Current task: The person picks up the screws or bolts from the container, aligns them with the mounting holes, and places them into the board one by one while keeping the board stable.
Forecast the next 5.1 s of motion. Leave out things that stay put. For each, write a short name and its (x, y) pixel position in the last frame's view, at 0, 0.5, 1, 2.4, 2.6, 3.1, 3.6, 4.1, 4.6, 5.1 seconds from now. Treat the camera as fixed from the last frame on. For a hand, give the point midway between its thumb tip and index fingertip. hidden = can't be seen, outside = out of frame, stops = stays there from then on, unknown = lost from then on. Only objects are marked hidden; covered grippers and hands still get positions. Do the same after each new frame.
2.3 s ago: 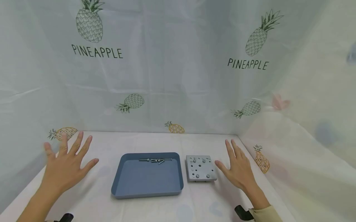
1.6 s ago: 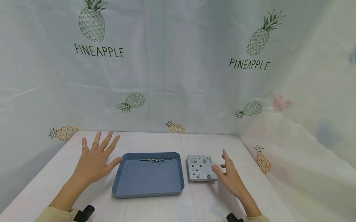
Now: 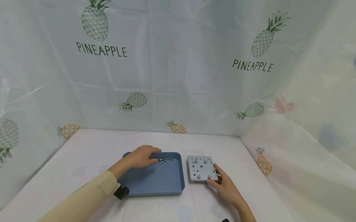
small silver screw: (162, 162) (162, 162) (163, 163) (166, 160) (169, 158) (178, 155) (193, 155) (202, 155) (207, 156) (209, 156)
left hand: (159, 158) (163, 163) (162, 167) (166, 164) (169, 160) (179, 155) (194, 155) (203, 156) (209, 158) (210, 157)

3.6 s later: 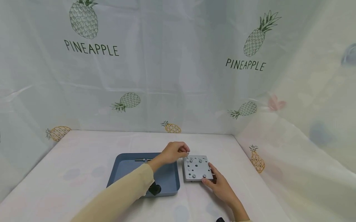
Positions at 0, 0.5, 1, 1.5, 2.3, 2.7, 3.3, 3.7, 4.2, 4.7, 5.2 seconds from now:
small silver screw: (188, 155) (196, 155) (202, 156) (203, 155) (205, 157) stops
left hand: (189, 155) (198, 156) (204, 157) (205, 156) (206, 157) (206, 158) (197, 153) (174, 152) (164, 164) stops

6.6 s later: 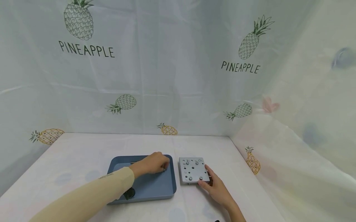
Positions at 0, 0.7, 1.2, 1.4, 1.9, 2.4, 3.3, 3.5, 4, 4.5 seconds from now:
small silver screw: (165, 169) (169, 162) (172, 157) (175, 156) (180, 155) (185, 155) (192, 156) (193, 156) stops
left hand: (165, 172) (169, 164) (173, 158) (176, 157) (181, 155) (186, 156) (194, 157) stops

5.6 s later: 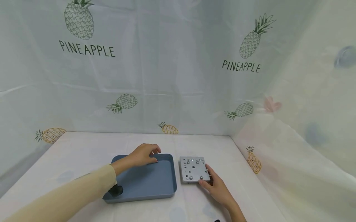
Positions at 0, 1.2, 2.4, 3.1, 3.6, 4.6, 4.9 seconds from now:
small silver screw: hidden (154, 165) (156, 164) (159, 162) (166, 158) (181, 156) (183, 156)
left hand: (158, 159) (151, 169) (155, 164) (159, 162) (166, 157) (183, 155) (185, 156)

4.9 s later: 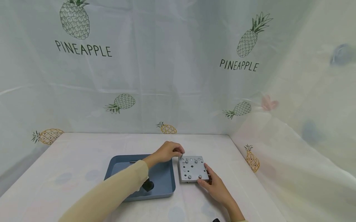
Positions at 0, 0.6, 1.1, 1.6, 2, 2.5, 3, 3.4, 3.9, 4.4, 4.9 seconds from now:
left hand: (184, 156) (185, 157) (185, 158) (185, 159) (184, 159) (169, 154) (149, 160) (143, 167) (142, 169) (144, 169) (146, 167)

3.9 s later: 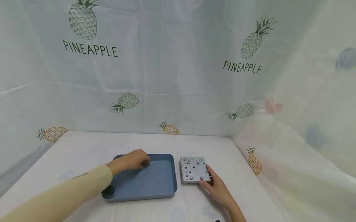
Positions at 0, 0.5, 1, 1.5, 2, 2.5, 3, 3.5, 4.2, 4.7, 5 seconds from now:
small silver screw: (146, 164) (148, 165) (150, 164) (157, 163) (167, 163) (176, 163) (183, 163) (185, 163) stops
left hand: (145, 169) (146, 169) (149, 167) (157, 164) (168, 165) (176, 165) (184, 164) (187, 164) (188, 165) stops

